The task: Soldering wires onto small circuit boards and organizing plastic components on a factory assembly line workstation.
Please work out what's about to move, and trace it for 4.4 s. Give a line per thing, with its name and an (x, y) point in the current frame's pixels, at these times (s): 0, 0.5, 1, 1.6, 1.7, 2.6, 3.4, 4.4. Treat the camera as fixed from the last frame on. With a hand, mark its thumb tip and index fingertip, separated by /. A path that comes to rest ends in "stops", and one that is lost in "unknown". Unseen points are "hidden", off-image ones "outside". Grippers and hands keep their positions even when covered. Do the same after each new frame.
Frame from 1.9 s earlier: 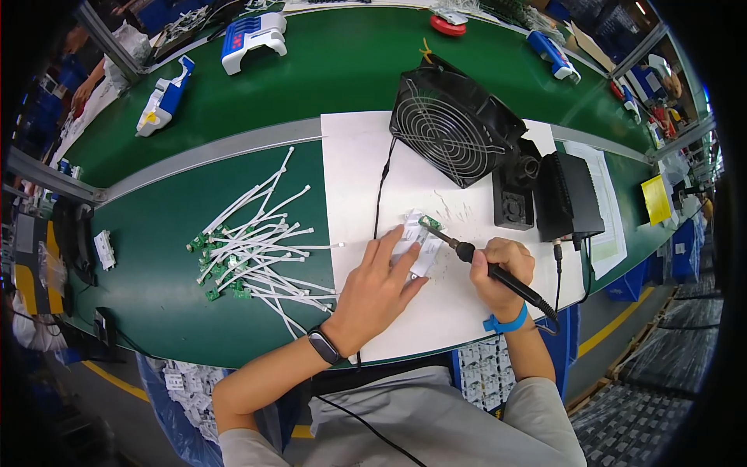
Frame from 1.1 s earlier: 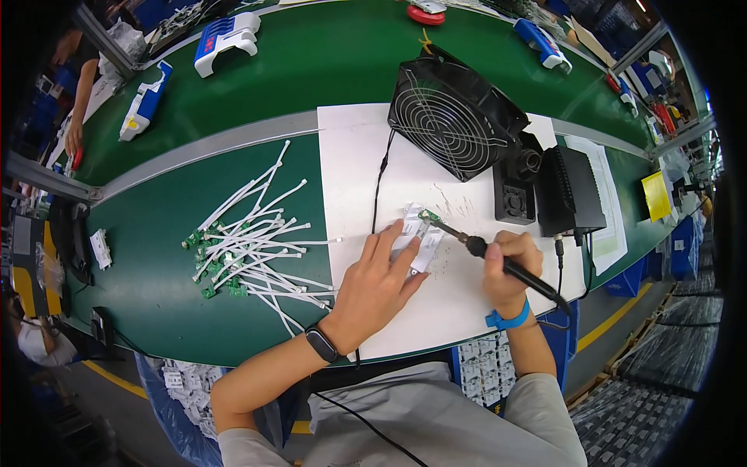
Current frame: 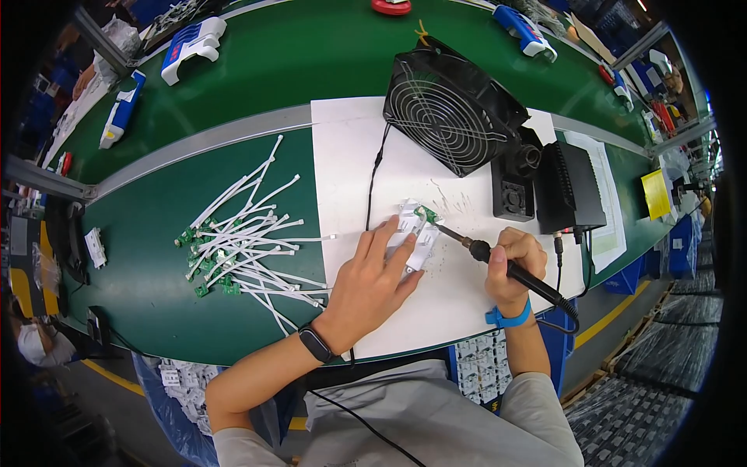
black soldering iron: (495, 258) (529, 255) (561, 177) (539, 170) stops
white plastic housing with wired circuit board: (414, 236) (418, 236) (418, 250) (370, 303) (328, 324) (99, 148) stops
white plastic housing: (95, 248) (95, 248) (95, 248) (95, 248) (95, 248) (93, 247) (131, 284) (187, 263)
left hand: (412, 273)/(411, 238) (413, 273)/(412, 238) (410, 273)/(408, 238) (411, 269)/(407, 232) (399, 259)/(392, 215) (113, 225)/(89, 227) (123, 239)/(147, 203) (216, 220)/(213, 220)
right hand: (488, 245)/(504, 255) (532, 239)/(538, 252) (545, 155)/(550, 167) (514, 198)/(537, 189) (507, 222)/(526, 221) (291, 317)/(292, 301) (187, 217)/(198, 210) (251, 254)/(251, 234)

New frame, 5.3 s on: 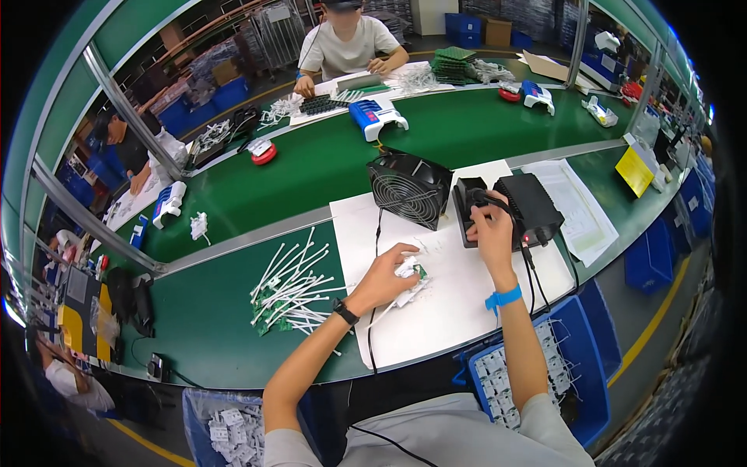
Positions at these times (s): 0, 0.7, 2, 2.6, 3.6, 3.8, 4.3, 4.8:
black soldering iron: (490, 202) (503, 215) (480, 267) (480, 270) (472, 276) (472, 274) (481, 263) (487, 257)
white plastic housing: (409, 278) (413, 268) (411, 275) (411, 277) (405, 269) (405, 269) (416, 260) (436, 267)
small green circuit board with white wire: (419, 272) (423, 265) (422, 271) (422, 272) (417, 272) (417, 272) (416, 264) (403, 258)
left hand: (418, 275)/(414, 253) (420, 269)/(420, 249) (407, 297)/(419, 274) (407, 299)/(417, 266) (395, 290)/(413, 266) (395, 290)/(412, 266) (400, 290)/(410, 268) (392, 295)/(402, 268)
right hand: (475, 209)/(486, 198) (490, 205)/(494, 204) (477, 259)/(482, 264) (476, 264)/(482, 267) (470, 270)/(475, 272) (470, 268)/(475, 271) (475, 258)/(476, 258) (474, 249)/(478, 254)

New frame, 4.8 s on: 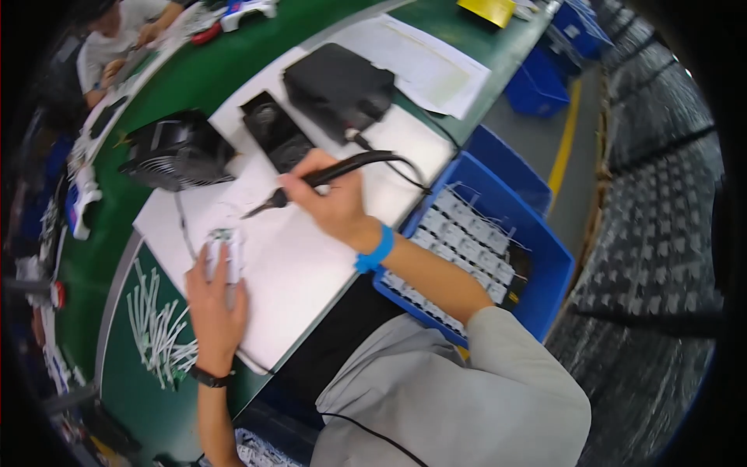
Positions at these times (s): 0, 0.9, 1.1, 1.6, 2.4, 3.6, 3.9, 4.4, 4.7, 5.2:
black soldering iron: (303, 183) (245, 230) (242, 232) (239, 233) (262, 217) (252, 118) (260, 139) (260, 139) (260, 139) hidden
white plastic housing: (223, 256) (270, 231) (270, 232) (272, 229) (275, 229) (276, 223) (220, 218) (95, 252) stops
small green circuit board with white wire: (222, 235) (236, 225) (234, 226) (234, 225) (236, 225) (234, 226) (166, 238) hidden hidden hidden
left hand: (238, 281)/(226, 248) (271, 265)/(241, 245) (272, 266)/(241, 246) (272, 265)/(241, 246) (272, 266)/(242, 246) (269, 265)/(242, 246) (201, 268)/(175, 253) (118, 316)/(89, 323) outside (332, 465)/outside
right hand: (281, 183)/(293, 184) (264, 213)/(272, 209) (264, 212)/(272, 209) (266, 207)/(275, 206) (288, 186)/(298, 191) (268, 106)/(275, 101) (303, 163)/(300, 144) (321, 257)/(316, 257) (342, 436)/(324, 437) outside

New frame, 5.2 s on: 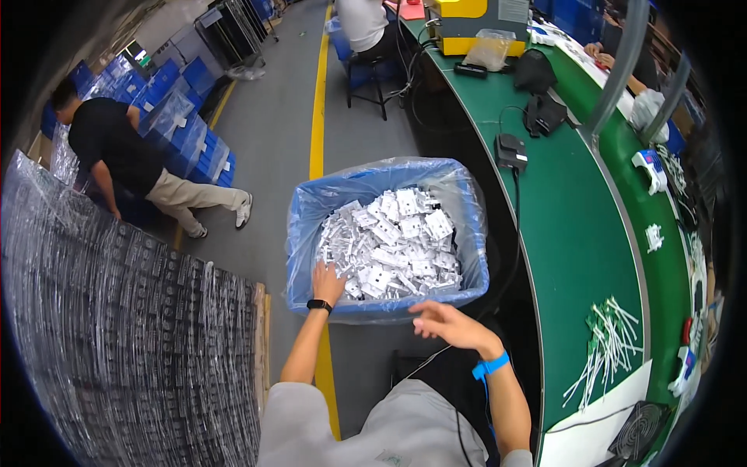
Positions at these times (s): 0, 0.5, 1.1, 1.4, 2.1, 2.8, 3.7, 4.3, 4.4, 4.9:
left hand: (343, 276)/(327, 261) (355, 235)/(334, 232) (351, 232)/(327, 240) (350, 232)/(329, 236) (348, 231)/(337, 239) (350, 229)/(342, 232) (349, 230)/(341, 228) (336, 228)/(346, 233) (342, 231)/(350, 236) (348, 225)/(346, 243)
right hand: (415, 321)/(406, 312) (429, 226)/(451, 214) (419, 222)/(441, 205) (417, 240)/(428, 222) (405, 233)/(410, 225) (420, 225)/(439, 212) (416, 224)/(430, 218) stops

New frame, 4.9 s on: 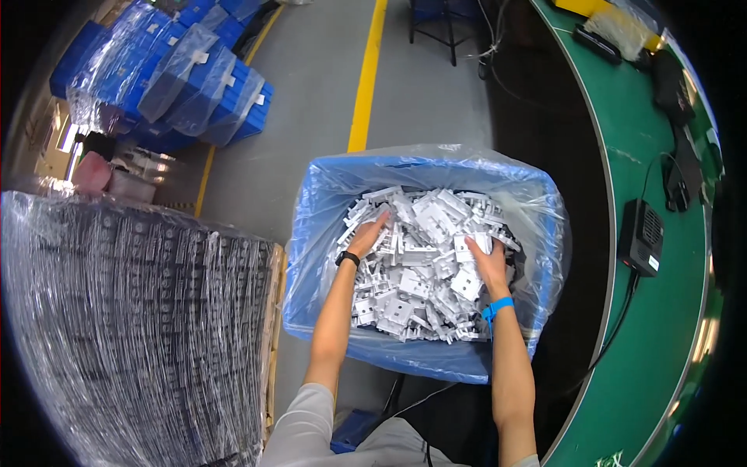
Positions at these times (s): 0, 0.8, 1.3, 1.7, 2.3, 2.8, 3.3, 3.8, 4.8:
bunch of white plastic housings: hidden hidden hidden hidden (424, 256) (424, 261) (432, 269) (424, 275) (424, 279)
left hand: (388, 217)/(383, 231) (393, 223)/(382, 229) (388, 224)/(382, 229) (396, 224)/(391, 230) (400, 232)/(397, 237) (404, 239)/(395, 244) (425, 252)/(418, 244) (418, 256)/(398, 254) (403, 263)/(385, 262)
right hand: (468, 242)/(492, 233) (468, 240)/(482, 236) (473, 241)/(478, 238) (471, 243)/(479, 237) (467, 245)/(481, 235) (455, 250)/(466, 237) (455, 257)/(474, 250) (449, 261)/(462, 258) (455, 269)/(467, 270)

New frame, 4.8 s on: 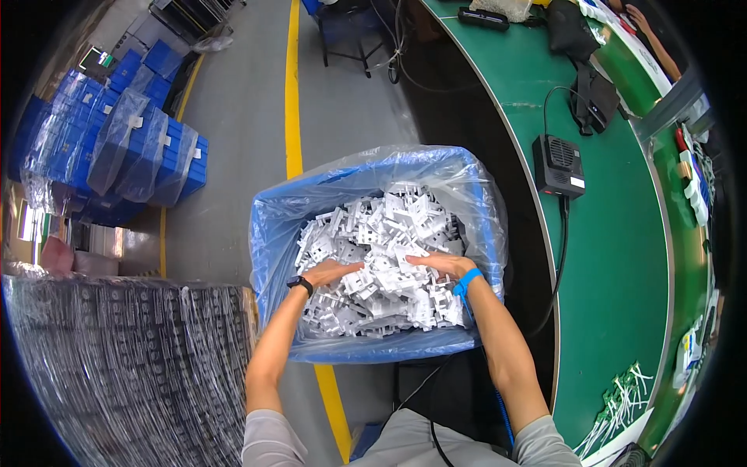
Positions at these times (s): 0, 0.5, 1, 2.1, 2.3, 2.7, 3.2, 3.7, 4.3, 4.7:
bunch of white plastic housings: (383, 276) (383, 280) (385, 282) (387, 254) (385, 243) (385, 217) (415, 183) (622, 214) (658, 245) (629, 223)
left hand: (359, 266)/(345, 272) (364, 270)/(357, 266) (370, 262)/(369, 266) (356, 225)/(381, 225) (348, 217)/(376, 216) (338, 186)/(374, 189) (349, 121)/(408, 130) (610, 99)/(629, 144) (662, 182)/(656, 194) (632, 166)/(615, 151)
right hand: (406, 257)/(421, 257) (397, 265)/(411, 268) (398, 261)/(401, 264) (406, 225)/(396, 231) (402, 216)/(387, 221) (402, 186)/(385, 189) (464, 132)/(423, 134) (674, 171)/(647, 149) (692, 230)/(676, 212) (654, 223)/(660, 213)

